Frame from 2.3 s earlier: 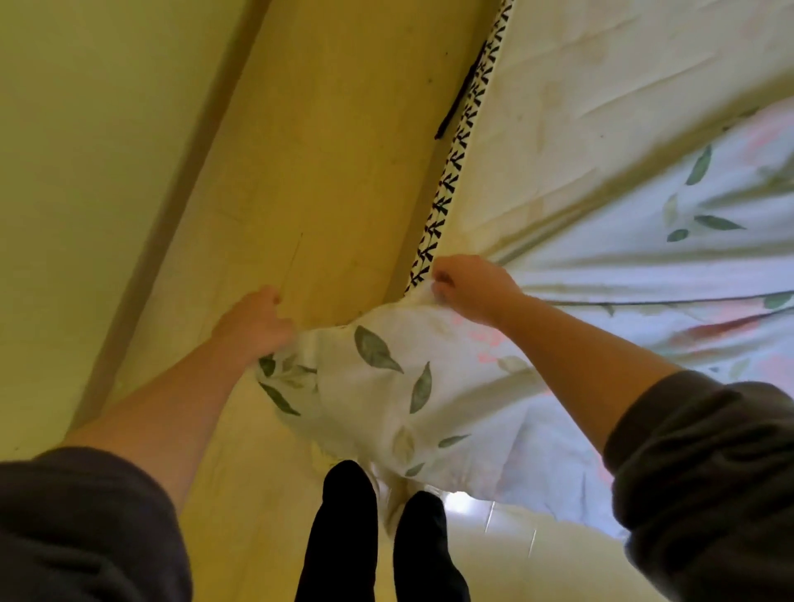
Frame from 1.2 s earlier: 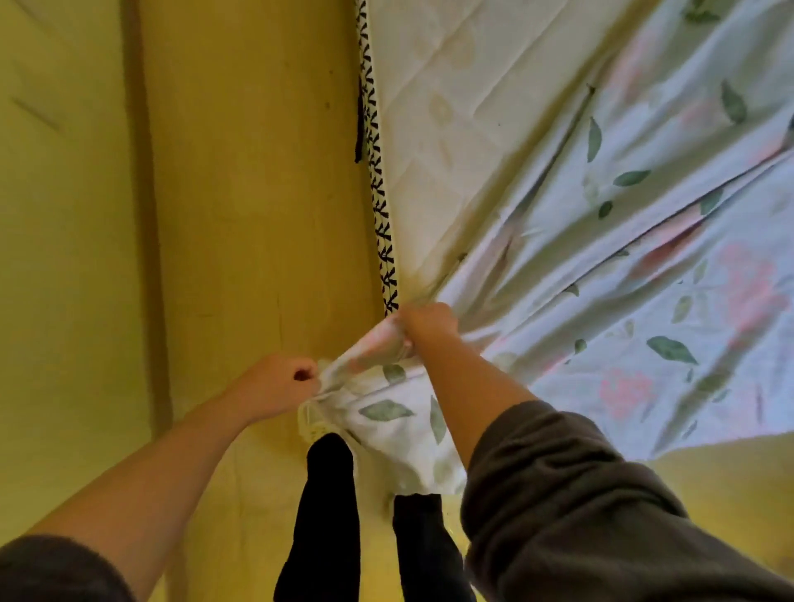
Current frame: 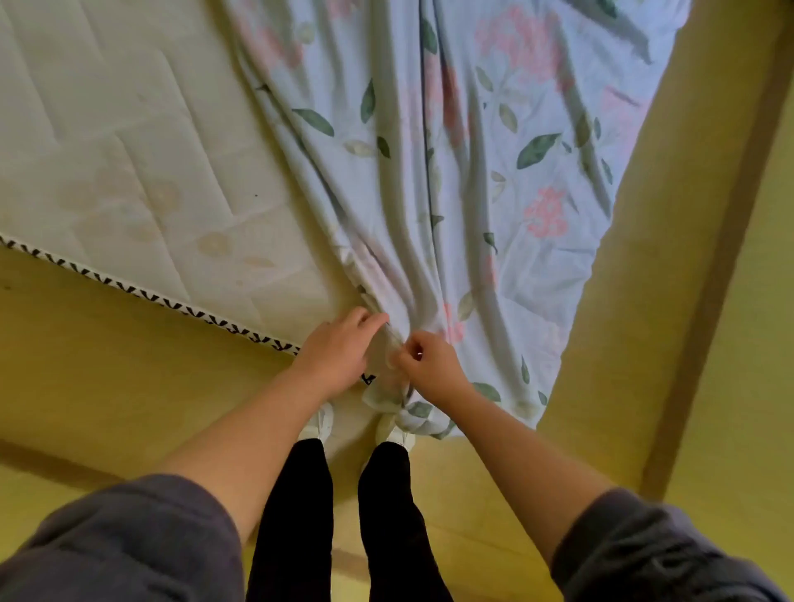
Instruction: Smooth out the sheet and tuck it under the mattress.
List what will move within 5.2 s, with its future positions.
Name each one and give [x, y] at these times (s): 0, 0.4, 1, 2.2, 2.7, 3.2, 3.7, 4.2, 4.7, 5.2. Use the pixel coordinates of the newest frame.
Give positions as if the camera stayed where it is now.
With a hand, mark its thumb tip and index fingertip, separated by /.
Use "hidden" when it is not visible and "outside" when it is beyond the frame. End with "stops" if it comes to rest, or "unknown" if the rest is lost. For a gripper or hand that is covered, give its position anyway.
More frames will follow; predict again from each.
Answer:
light blue floral bed sheet: [459, 174] outside hidden hidden hidden outside [400, 21] [375, 110] [439, 185] [511, 244]
left hand: [360, 350]/[384, 312] [431, 345]/[456, 324] [314, 458]/[329, 411] [207, 444]/[177, 437] [43, 337]/[82, 375] [109, 420]/[207, 374] [244, 373]/[259, 356] [252, 241]/[269, 220] [443, 347]/[474, 329] [503, 386]/[543, 366]
right hand: [406, 354]/[415, 361] [485, 385]/[502, 402] [382, 566]/[461, 547] outside outside outside/[328, 598] [374, 442]/[375, 416] [424, 357]/[438, 353] [524, 451]/[549, 428] [541, 465]/[561, 445]

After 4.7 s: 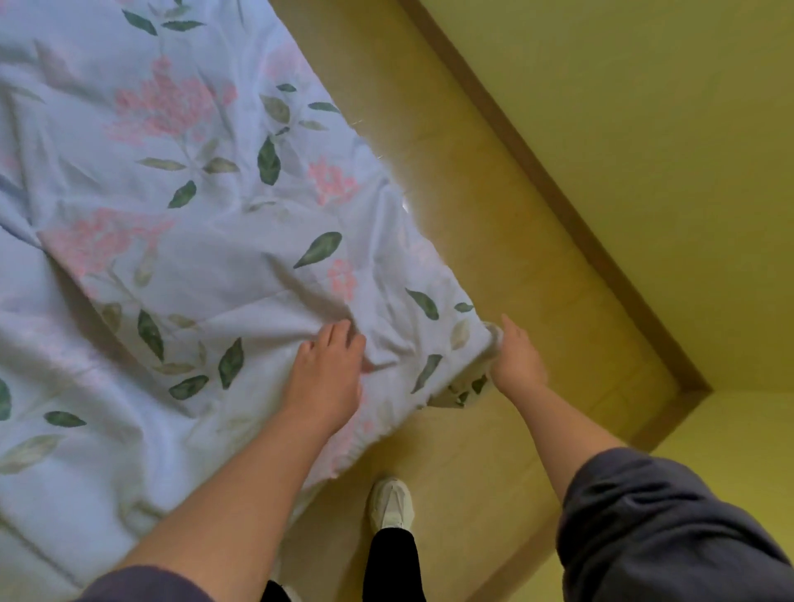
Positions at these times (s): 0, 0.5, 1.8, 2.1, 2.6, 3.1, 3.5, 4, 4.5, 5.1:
light blue floral bed sheet: [198, 261] [312, 238] [238, 255] [175, 263] [134, 299] [96, 284] [68, 292] [23, 276] [0, 281] outside
left hand: [356, 370]/[362, 329] [434, 338]/[441, 290] [339, 401]/[350, 350] [210, 472]/[227, 414] [88, 494]/[93, 502] outside outside [35, 410]/[36, 399] outside outside
right hand: [501, 360]/[498, 323] [524, 351]/[520, 321] [466, 363]/[457, 312] [333, 426]/[318, 388] [235, 476]/[237, 472] [210, 486]/[215, 484] outside/[21, 439] [58, 392]/[25, 401] [27, 405]/[12, 425] outside

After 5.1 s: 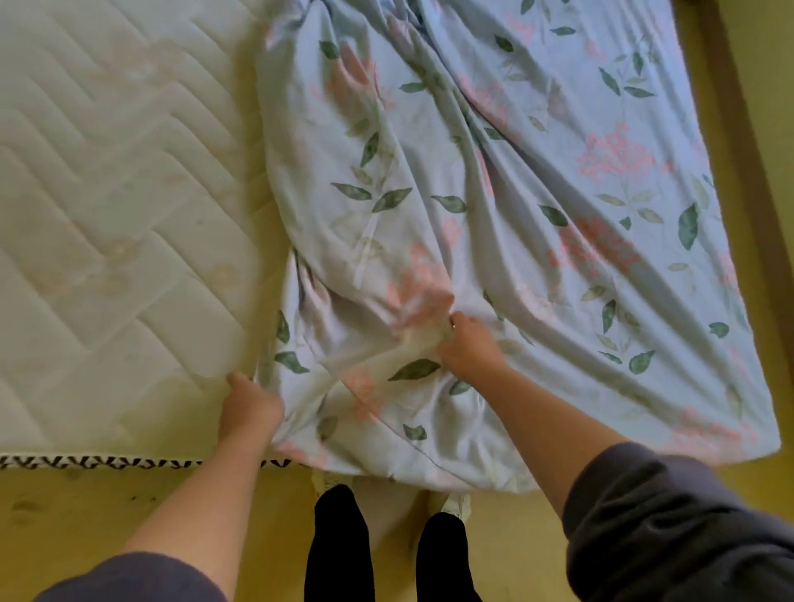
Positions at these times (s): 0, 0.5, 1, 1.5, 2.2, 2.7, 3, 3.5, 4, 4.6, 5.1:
light blue floral bed sheet: [496, 230] [482, 256] [465, 258] [474, 279] [467, 272] [457, 244] [438, 242] [434, 243] [439, 235] [461, 270] [456, 284]
left hand: [267, 401]/[246, 387] [290, 356]/[306, 347] [267, 417]/[266, 416] [255, 489]/[239, 483] [332, 431]/[319, 411] [319, 334]/[342, 326] [330, 330]/[351, 313] [348, 339]/[349, 334] [377, 384]/[386, 360] [422, 472]/[414, 459] [397, 461]/[399, 465]
right hand: [450, 341]/[448, 327] [383, 420]/[386, 386] [375, 428]/[387, 408] [384, 508]/[380, 509] [404, 441]/[401, 444] [420, 369]/[420, 356] [420, 354]/[419, 356] [416, 365]/[413, 364] [432, 401]/[452, 379] [481, 492]/[475, 473] [478, 468]/[469, 466]

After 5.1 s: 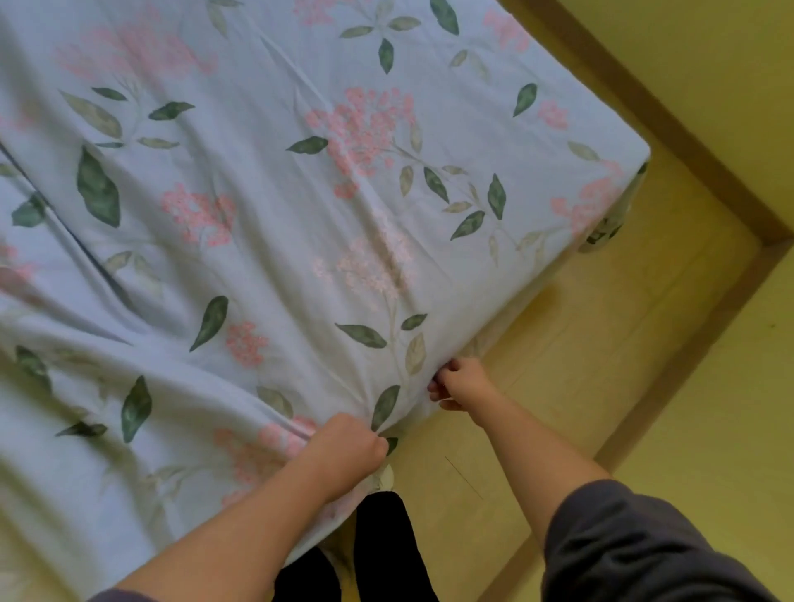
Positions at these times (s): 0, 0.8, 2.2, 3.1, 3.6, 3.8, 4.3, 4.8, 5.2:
light blue floral bed sheet: [273, 223] [191, 236] [162, 220] [142, 231] [88, 222] [47, 246] [79, 273] [34, 300] [78, 310]
left hand: [359, 440]/[366, 441] [38, 567]/[63, 529] [60, 483]/[51, 509] [27, 484]/[39, 477] outside outside outside outside outside
right hand: [440, 376]/[430, 381] [153, 573]/[171, 515] [123, 436]/[131, 445] [62, 476]/[103, 436] [40, 533]/[43, 544] outside/[9, 545] outside [142, 545]/[128, 562] outside

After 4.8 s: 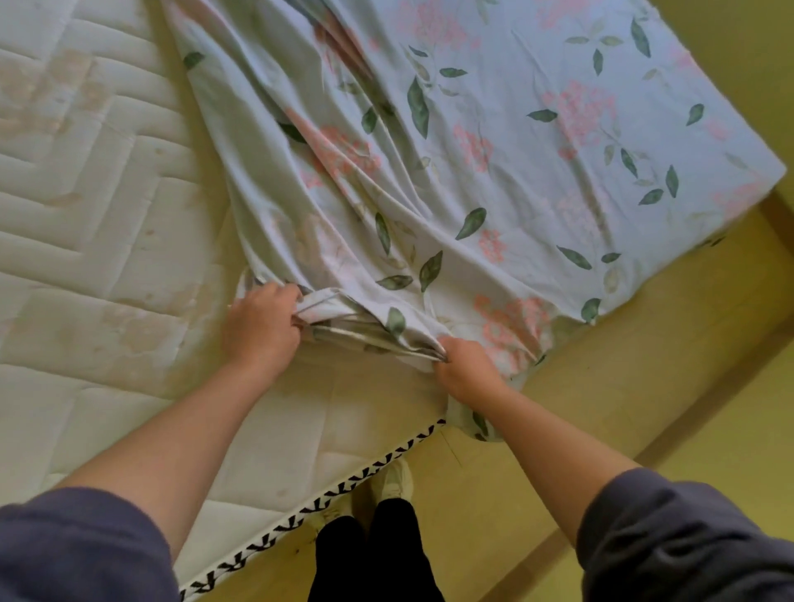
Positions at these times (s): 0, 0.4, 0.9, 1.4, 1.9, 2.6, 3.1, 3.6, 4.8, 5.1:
light blue floral bed sheet: [465, 161] [445, 183] [416, 198] [386, 220] [374, 258] [333, 279] [315, 293] [305, 344] [149, 516] [162, 487]
left hand: [289, 318]/[296, 299] [300, 459]/[272, 454] [296, 397]/[278, 373] [205, 454]/[222, 454] [202, 523]/[202, 528] [165, 466]/[171, 474] outside outside/[122, 597] outside/[0, 576] outside
right hand: [445, 358]/[437, 366] [392, 442]/[398, 439] [356, 445]/[359, 422] [367, 475]/[370, 475] [302, 534]/[300, 502] [217, 568]/[225, 530] outside outside outside outside

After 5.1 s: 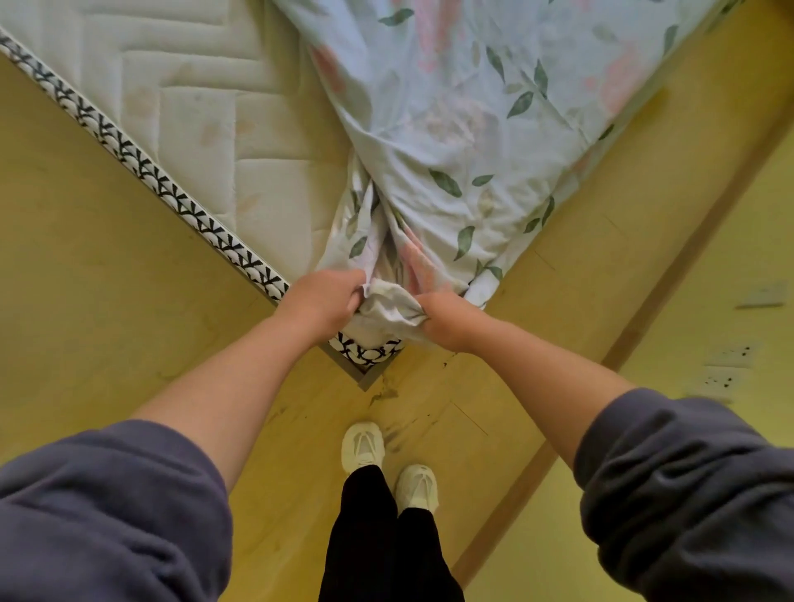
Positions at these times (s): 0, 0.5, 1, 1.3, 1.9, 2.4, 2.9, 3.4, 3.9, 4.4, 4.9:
light blue floral bed sheet: [471, 124] [468, 141] [472, 148] [469, 147] [465, 159] [468, 169] [455, 177] [449, 183] [453, 160] [438, 152] [411, 129]
left hand: [354, 282]/[347, 297] [339, 277]/[341, 272] [373, 315]/[354, 313] [365, 329]/[351, 313] [363, 325]/[357, 308] [349, 354]/[348, 340] [333, 377]/[349, 363] [336, 321]/[327, 327] [282, 320]/[277, 329] [299, 274]/[272, 256] [213, 304]/[184, 293]
right hand: [425, 321]/[419, 329] [403, 325]/[410, 325] [435, 326]/[432, 330] [428, 326]/[431, 331] [432, 327]/[428, 328] [424, 363]/[438, 369] [423, 380]/[414, 382] [394, 363]/[390, 349] [396, 325]/[388, 305] [367, 304]/[360, 289] [334, 275]/[331, 266]

